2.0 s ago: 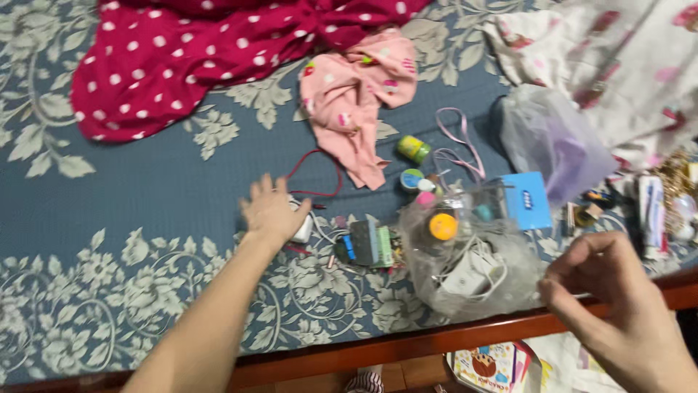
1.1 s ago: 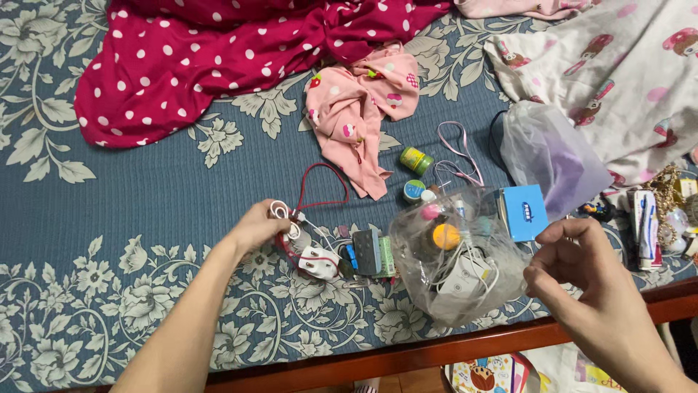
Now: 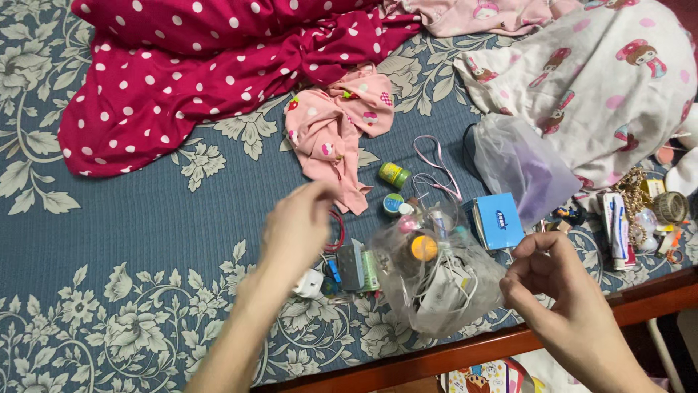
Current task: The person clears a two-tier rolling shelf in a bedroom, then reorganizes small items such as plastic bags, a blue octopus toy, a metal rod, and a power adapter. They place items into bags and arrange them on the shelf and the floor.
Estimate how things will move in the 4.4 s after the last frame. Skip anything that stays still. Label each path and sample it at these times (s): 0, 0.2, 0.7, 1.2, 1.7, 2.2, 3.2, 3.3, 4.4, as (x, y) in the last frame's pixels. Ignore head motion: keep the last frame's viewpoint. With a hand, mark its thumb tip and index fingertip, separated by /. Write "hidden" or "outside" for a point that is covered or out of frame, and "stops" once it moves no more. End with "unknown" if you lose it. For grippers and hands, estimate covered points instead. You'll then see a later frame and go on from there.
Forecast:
red cable: (333, 231) (333, 231) (333, 231) (333, 231) (333, 231) (333, 231) (333, 231) (333, 231) (250, 249)
white cable: (295, 222) (306, 226) (305, 233) (306, 233) (421, 220) (468, 243) hidden hidden hidden
clear plastic bag of chargers: (438, 275) (440, 278) (442, 279) (442, 280) (446, 281) (456, 288) (447, 283) (447, 283) (456, 287)
left hand: (325, 201)/(336, 192) (312, 258)/(326, 247) (301, 266)/(315, 250) (299, 246)/(299, 241) (398, 212)/(405, 207) (433, 250)/(440, 241) (277, 268)/(255, 250) (300, 232)/(258, 218) (255, 231)/(276, 240)
right hand: (512, 286)/(524, 263) (510, 286)/(527, 262) (508, 285)/(525, 259) (513, 289)/(526, 265) (516, 290)/(526, 265) (531, 294)/(542, 268) (530, 299)/(546, 276) (532, 301)/(547, 278) (542, 303)/(558, 282)

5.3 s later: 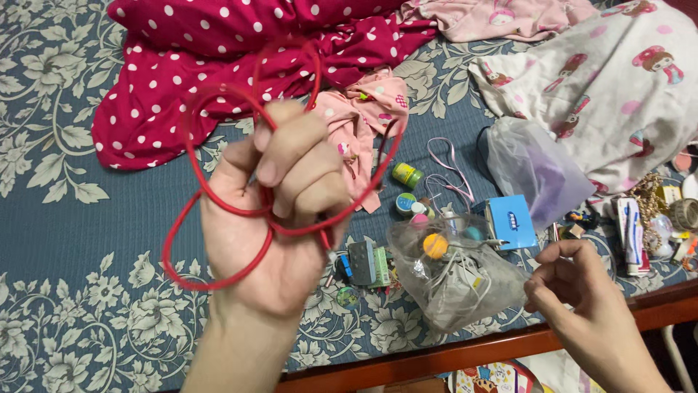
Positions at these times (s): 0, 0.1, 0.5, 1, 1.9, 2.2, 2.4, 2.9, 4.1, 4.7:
red cable: (267, 180) (283, 187) (390, 223) (402, 243) (246, 274) (266, 274) (269, 272) (256, 261) (296, 231) (275, 203)
clear plastic bag of chargers: (456, 277) (456, 277) (474, 288) (478, 290) (461, 280) (461, 281) (462, 281) (464, 281) (483, 286) (477, 283)
left hand: (258, 132)/(252, 160) (271, 121)/(258, 166) (396, 188)/(406, 198) (406, 216)/(429, 227) (242, 250)/(254, 249) (244, 263)/(246, 254) (242, 267)/(245, 256) (224, 251)/(230, 243) (311, 271)/(279, 225) (280, 206)/(283, 207)
right hand: (533, 287)/(547, 264) (535, 288)/(545, 266) (536, 290)/(544, 267) (542, 292)/(551, 273) (543, 293)/(551, 272) (544, 294)/(553, 273) (543, 295)/(550, 273) (546, 296)/(555, 274) (573, 300)/(588, 283) (563, 301)/(580, 279)

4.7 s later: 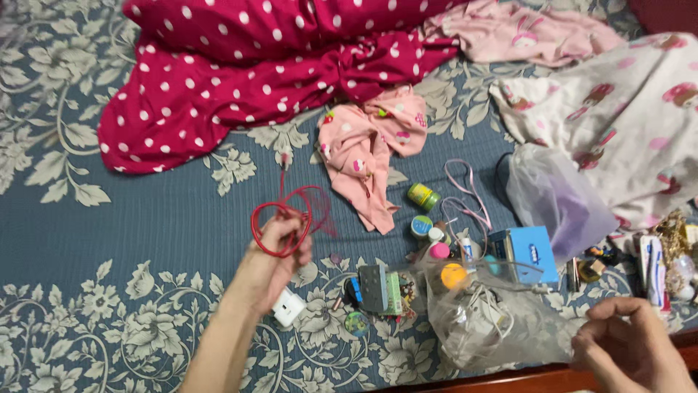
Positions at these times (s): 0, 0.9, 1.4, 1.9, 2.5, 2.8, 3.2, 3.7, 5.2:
red cable: (286, 221) (434, 324) (536, 342) (241, 225) (272, 232) (272, 232) (272, 232) (272, 232) hidden
white power adapter: (287, 308) (287, 308) (287, 308) (287, 308) (337, 271) (363, 253) (549, 304) (511, 312) hidden
clear plastic bag of chargers: (489, 314) (505, 329) (487, 302) (503, 340) (508, 334) (510, 338) (535, 343) (528, 341) outside
left hand: (291, 225)/(295, 226) (449, 340)/(405, 348) outside (209, 233)/(219, 237) (295, 317)/(291, 284) (358, 271)/(345, 239) (521, 343)/(553, 318) (487, 306)/(497, 268) outside
right hand: (582, 342)/(600, 320) (569, 345)/(580, 322) (546, 345)/(529, 305) (552, 349)/(552, 321) (574, 325)/(586, 324) (582, 326)/(591, 325) (579, 314)/(582, 319) (580, 333)/(588, 341) outside

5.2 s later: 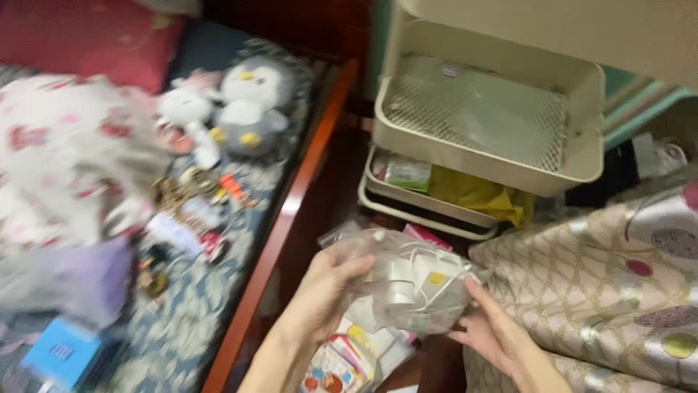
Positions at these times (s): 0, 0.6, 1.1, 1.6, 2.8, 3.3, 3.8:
clear plastic bag of chargers: (406, 282) (447, 200) (477, 179) (462, 188) (467, 194) (467, 194) hidden
white printed tote bag: (373, 336) (373, 336) (373, 336) (373, 336) (418, 303) outside outside
left hand: (371, 262)/(380, 243) (419, 177)/(418, 165) (463, 152)/(452, 128) (431, 172)/(429, 145) (367, 286)/(366, 277) (394, 282)/(393, 273) (394, 227)/(386, 222)
right hand: (469, 287)/(458, 281) (482, 211)/(504, 204) (485, 173)/(517, 163) (467, 201)/(501, 172) (412, 288)/(399, 275) (432, 280)/(409, 267) (467, 269)/(440, 246)

